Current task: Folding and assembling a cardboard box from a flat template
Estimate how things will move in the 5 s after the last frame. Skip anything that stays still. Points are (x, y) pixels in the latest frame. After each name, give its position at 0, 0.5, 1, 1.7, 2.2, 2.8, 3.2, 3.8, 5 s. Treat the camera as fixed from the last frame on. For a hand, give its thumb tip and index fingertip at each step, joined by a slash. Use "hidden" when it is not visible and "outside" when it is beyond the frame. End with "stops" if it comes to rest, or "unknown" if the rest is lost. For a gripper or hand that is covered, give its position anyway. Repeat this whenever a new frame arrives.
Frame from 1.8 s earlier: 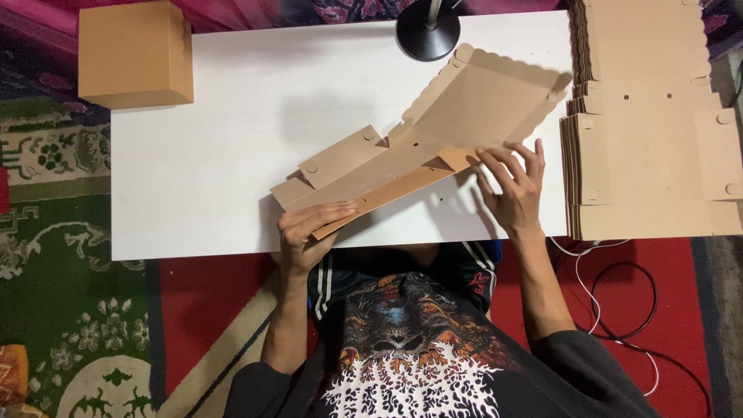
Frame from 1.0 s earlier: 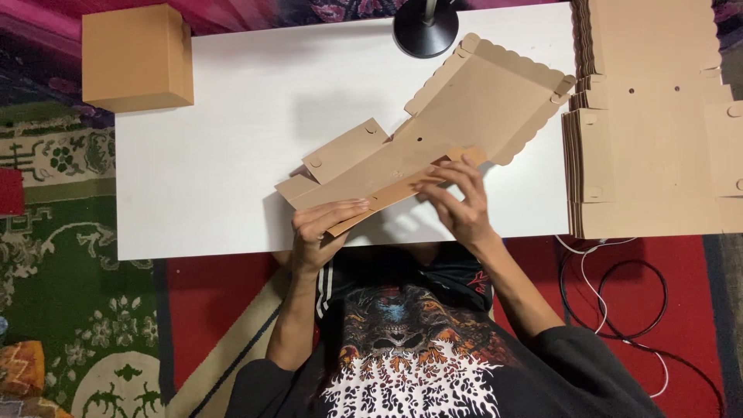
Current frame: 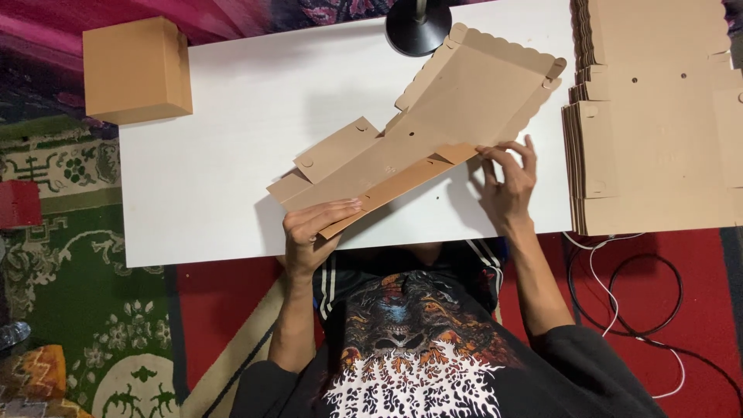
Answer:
left hand: (350, 214)/(360, 213) (367, 218)/(373, 214) (357, 220)/(360, 218) (344, 219)/(344, 217) (334, 213)/(335, 213) (364, 216)/(370, 214) (359, 216)/(365, 214) (348, 212)/(354, 212) (348, 216)/(354, 213)
right hand: (481, 153)/(481, 152) (379, 215)/(379, 205) (382, 207)/(380, 203) (446, 162)/(435, 160) (484, 154)/(475, 152) (374, 214)/(373, 209) (442, 180)/(435, 175) (463, 164)/(458, 160) (434, 178)/(429, 174)

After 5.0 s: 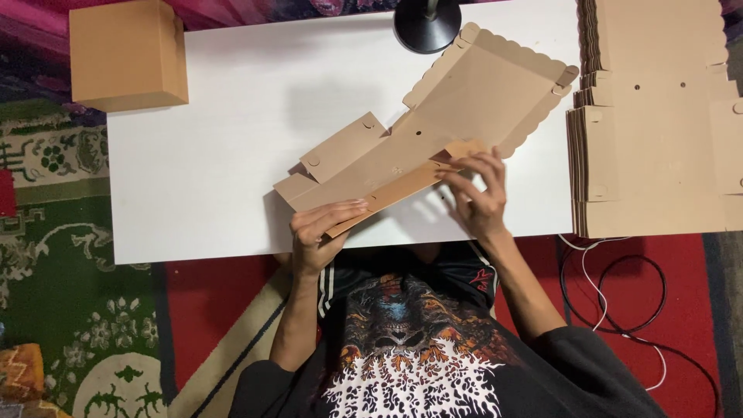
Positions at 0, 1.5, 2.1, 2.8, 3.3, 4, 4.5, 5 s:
scalloped cardboard box template: (419, 136) (424, 137) (433, 139) (438, 134) (462, 144) (474, 154) (454, 153) (443, 142)
left hand: (359, 215)/(366, 213) (361, 217)/(368, 216) (372, 219)/(382, 220) (373, 206)/(382, 207) (380, 213)/(385, 214) (387, 209)/(389, 208) (373, 207)/(381, 207) (368, 206)/(375, 204)
right hand: (444, 177)/(439, 174) (447, 189)/(461, 161) (416, 200)/(411, 194) (471, 169)/(466, 164) (524, 161)/(519, 154) (392, 206)/(388, 203) (407, 203)/(403, 198) (461, 181)/(454, 176)

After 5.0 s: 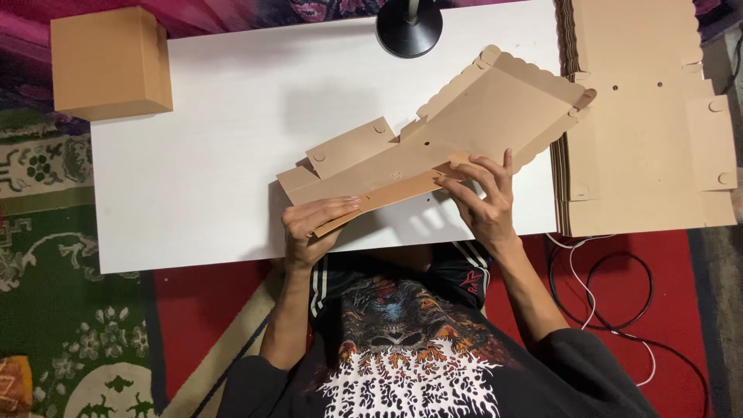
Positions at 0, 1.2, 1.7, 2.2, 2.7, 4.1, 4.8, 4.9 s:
scalloped cardboard box template: (426, 146) (414, 135) (424, 135) (416, 134) (410, 133) (407, 135) stops
left hand: (353, 212)/(359, 210) (342, 204)/(346, 202) (357, 207)/(365, 203) (343, 203)/(347, 202) (343, 204)/(347, 204) (343, 208)/(348, 207) (339, 208)/(341, 208) (338, 208)/(340, 207)
right hand: (445, 184)/(439, 180) (477, 149)/(475, 143) (373, 205)/(370, 200) (451, 163)/(444, 156) (459, 156)/(452, 151) (434, 174)/(427, 165) (458, 155)/(451, 149) (467, 150)/(461, 147)

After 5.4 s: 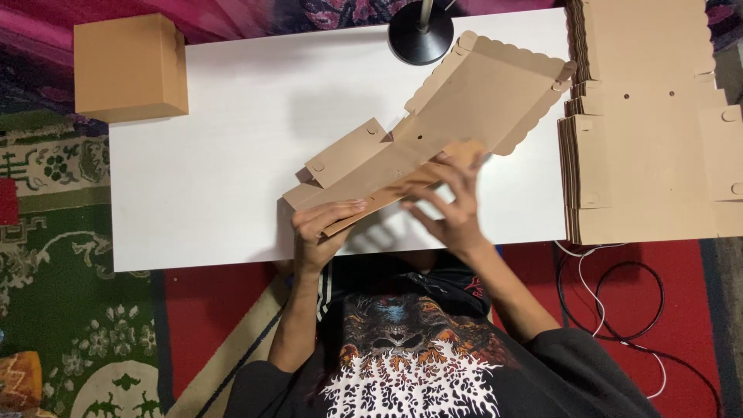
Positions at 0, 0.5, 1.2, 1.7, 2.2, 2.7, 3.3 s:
scalloped cardboard box template: (419, 140) (421, 140) (412, 145) (412, 145) (418, 143) (412, 144) (409, 151)
left hand: (361, 213)/(364, 213) (359, 212)/(365, 212) (349, 214)/(352, 216) (348, 217)/(352, 216) (362, 222)/(373, 218) (354, 222)/(361, 221) (349, 221)/(349, 215)
right hand: (403, 200)/(407, 189) (421, 192)/(410, 184) (462, 165)/(454, 162) (464, 164)/(465, 153) (399, 207)/(395, 202) (455, 175)/(449, 170) (462, 180)/(461, 167)

